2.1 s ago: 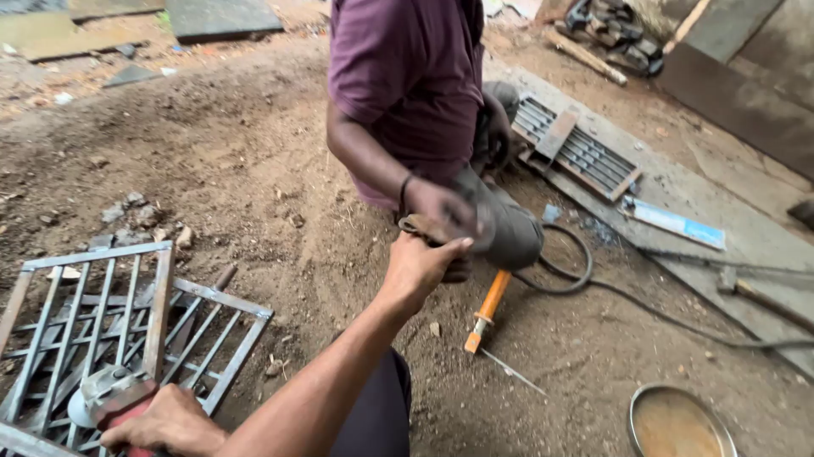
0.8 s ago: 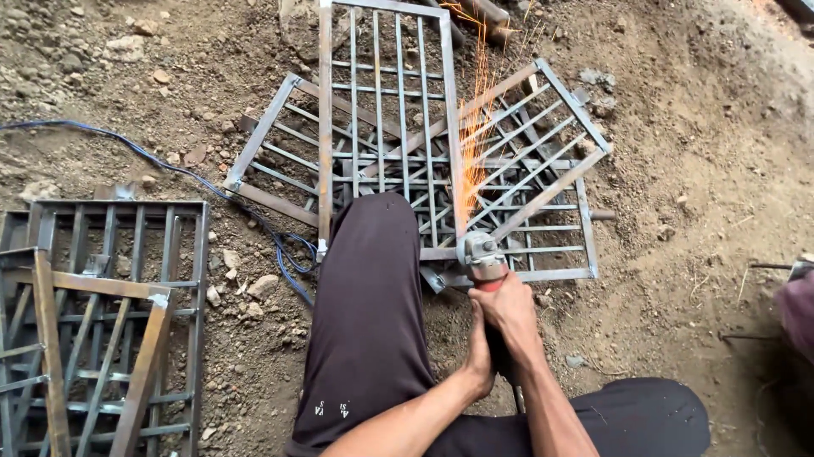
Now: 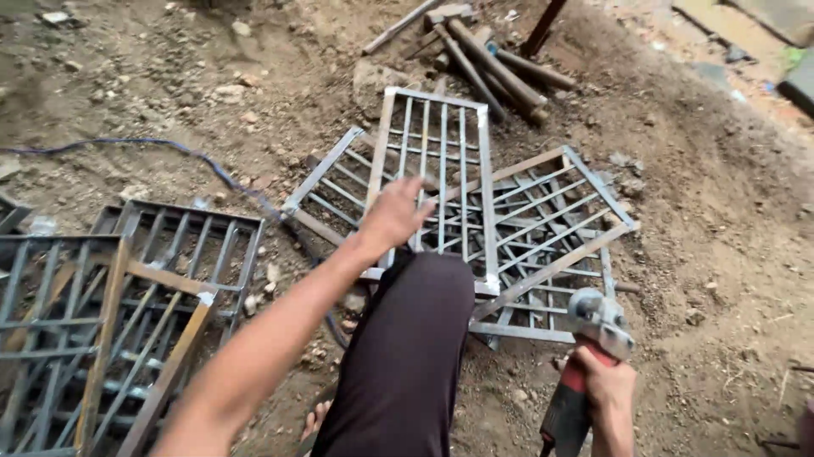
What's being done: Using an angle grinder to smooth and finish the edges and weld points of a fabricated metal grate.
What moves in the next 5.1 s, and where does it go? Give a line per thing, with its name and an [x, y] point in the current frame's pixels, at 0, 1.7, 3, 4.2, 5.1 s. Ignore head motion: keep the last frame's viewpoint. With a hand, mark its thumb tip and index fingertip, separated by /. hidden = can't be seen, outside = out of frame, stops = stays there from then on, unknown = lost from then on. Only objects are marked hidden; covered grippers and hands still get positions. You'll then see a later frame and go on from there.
red and black angle grinder: [589, 362] [593, 401] [534, 347] [529, 347] [536, 348]
left hand: [433, 201]/[423, 190] outside/[157, 422] [547, 361]/[534, 355] [540, 357]/[534, 359] [543, 358]/[538, 360]
right hand: [580, 349]/[584, 351] [576, 409]/[592, 385] [516, 353]/[532, 344] [517, 349]/[533, 337] [520, 344]/[534, 339]

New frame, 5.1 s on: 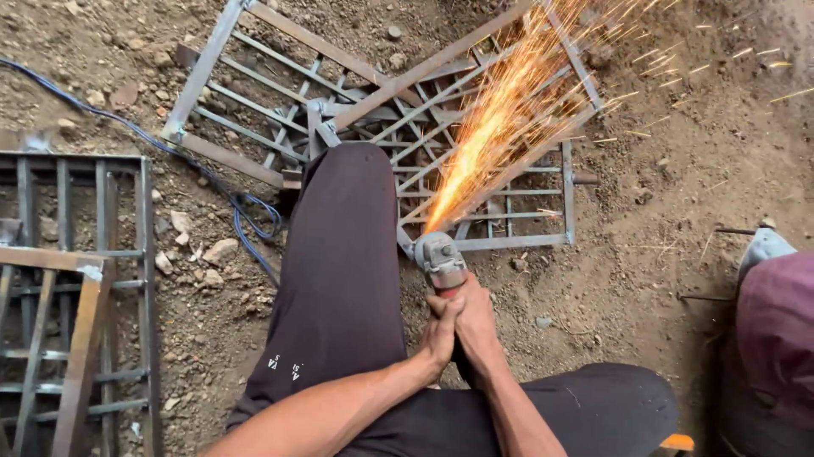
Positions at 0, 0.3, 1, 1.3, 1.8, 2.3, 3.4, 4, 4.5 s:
red and black angle grinder: [452, 291] [454, 292] [459, 294] [456, 288] [454, 287] [482, 253] [512, 255] [403, 185] [390, 181]
rectangular welded metal grate: [460, 124] [460, 124] [460, 124] [460, 124] [460, 124] [460, 124] [460, 124] [429, 129] [396, 174]
left hand: [458, 302]/[457, 295] [459, 301]/[453, 294] [461, 302]/[460, 298] [460, 298]/[464, 293] [459, 298]/[459, 290] [480, 267]/[483, 262] [436, 275]/[419, 240] [417, 263]/[414, 254] [295, 255]/[293, 238]
right hand: [430, 295]/[448, 283] [432, 297]/[451, 281] [434, 298]/[457, 286] [432, 292]/[458, 274] [434, 294]/[460, 280] [459, 260]/[472, 256] [496, 248]/[510, 240] [381, 179]/[394, 167] [370, 169]/[378, 162]

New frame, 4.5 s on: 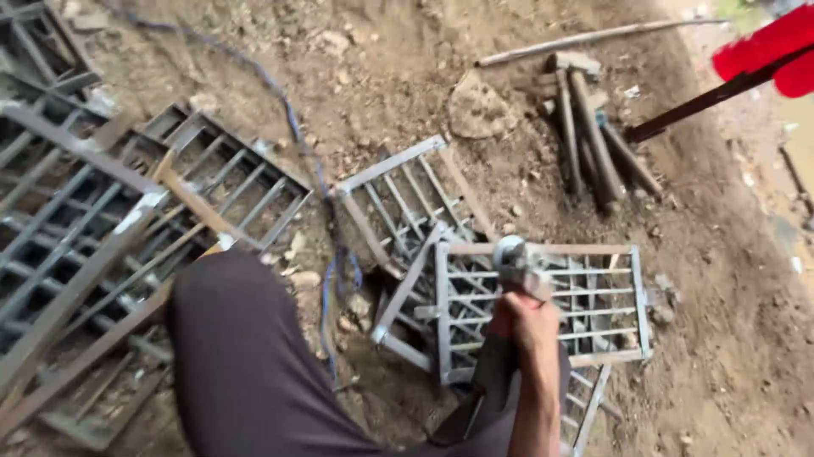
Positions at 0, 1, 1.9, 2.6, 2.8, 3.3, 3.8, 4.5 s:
red and black angle grinder: [513, 308] [473, 318] [472, 304] [479, 295] [479, 299] [484, 290] [482, 285] [488, 295]
left hand: [437, 325]/[428, 310] [490, 328]/[466, 312] [489, 314]/[475, 307] [498, 310]/[491, 309] [493, 310]/[484, 303] [492, 302]/[490, 294] [488, 301]/[482, 286] [482, 308]/[479, 296]
right hand: [505, 293]/[507, 291] [457, 315]/[476, 320] [463, 306]/[471, 313] [475, 297]/[471, 296] [467, 302]/[481, 304] [467, 294]/[480, 299] [465, 289]/[480, 295] [476, 290]/[481, 291]

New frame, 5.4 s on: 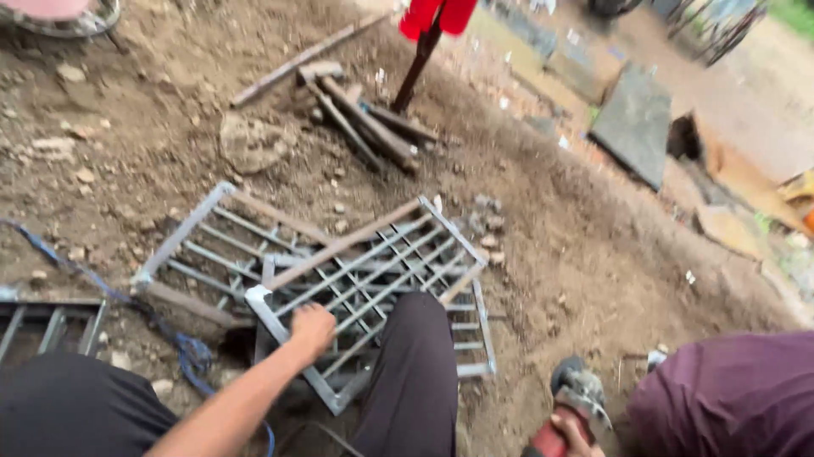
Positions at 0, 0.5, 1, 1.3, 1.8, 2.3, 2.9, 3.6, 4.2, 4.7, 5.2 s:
red and black angle grinder: [565, 425] [537, 320] [502, 270] [502, 268] [507, 265] [504, 265] [499, 268] [501, 272] [504, 264] stops
rectangular welded metal grate: [369, 298] [385, 274] [396, 243] stops
left hand: [324, 333]/[318, 329] [363, 316]/[358, 313] [518, 265]/[494, 278] [518, 268]/[490, 274] [521, 262]/[501, 265] [516, 264]/[493, 270] [513, 270]/[489, 271] [512, 268]/[501, 269] [514, 269]/[494, 270] [517, 260]/[497, 267] [516, 261]/[498, 265]
right hand: [555, 448]/[560, 434] [533, 305]/[534, 308] [490, 270]/[500, 279] [490, 269]/[501, 273] [494, 265]/[507, 264] [493, 261]/[502, 266] [489, 267]/[500, 274] [490, 271]/[503, 274] [493, 262]/[504, 265] stops

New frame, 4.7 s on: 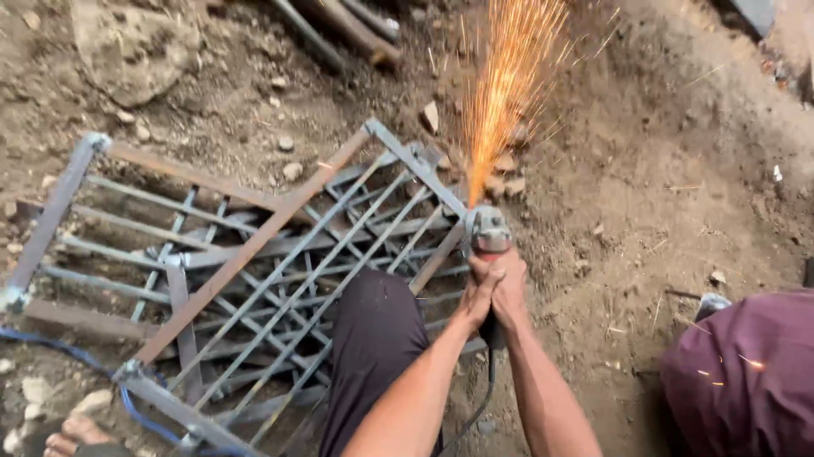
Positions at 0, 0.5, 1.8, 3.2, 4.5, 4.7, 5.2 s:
red and black angle grinder: [490, 256] [488, 257] [467, 218] [417, 193] [417, 193] [412, 191] [408, 180]
left hand: [499, 268]/[477, 255] [498, 270]/[477, 253] [478, 231]/[456, 220] [410, 216]/[401, 194] [406, 217]/[420, 201] [407, 211]/[406, 199] [401, 209]/[407, 190]
right hand: [471, 253]/[489, 250] [469, 258]/[489, 254] [447, 223]/[466, 210] [404, 204]/[422, 194] [407, 203]/[425, 195] [396, 203]/[407, 192] [394, 189]/[404, 187]

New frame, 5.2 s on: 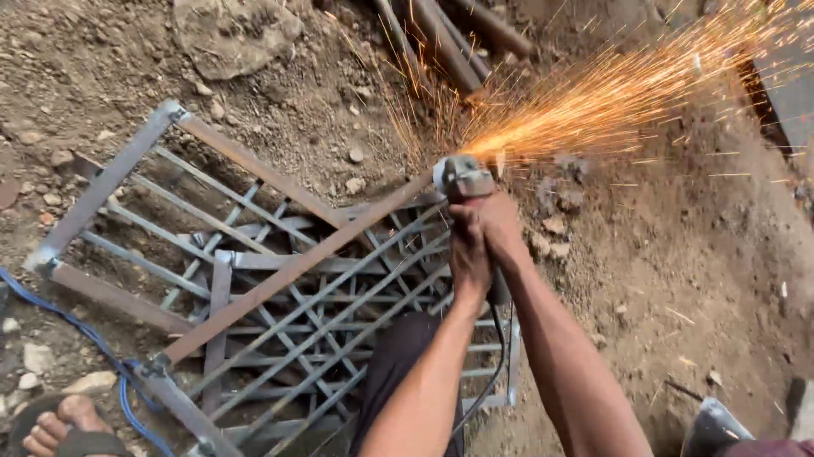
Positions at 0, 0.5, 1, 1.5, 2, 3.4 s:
left hand: [472, 232]/[469, 214] [476, 227]/[485, 221] [472, 222]/[481, 216] [453, 224]/[485, 212] [452, 213]/[483, 207] [465, 228]/[473, 206]
right hand: [455, 210]/[462, 210] [461, 218]/[471, 213] [459, 216]/[472, 205] [457, 216]/[472, 207] [454, 214]/[485, 201] [455, 216]/[485, 207]

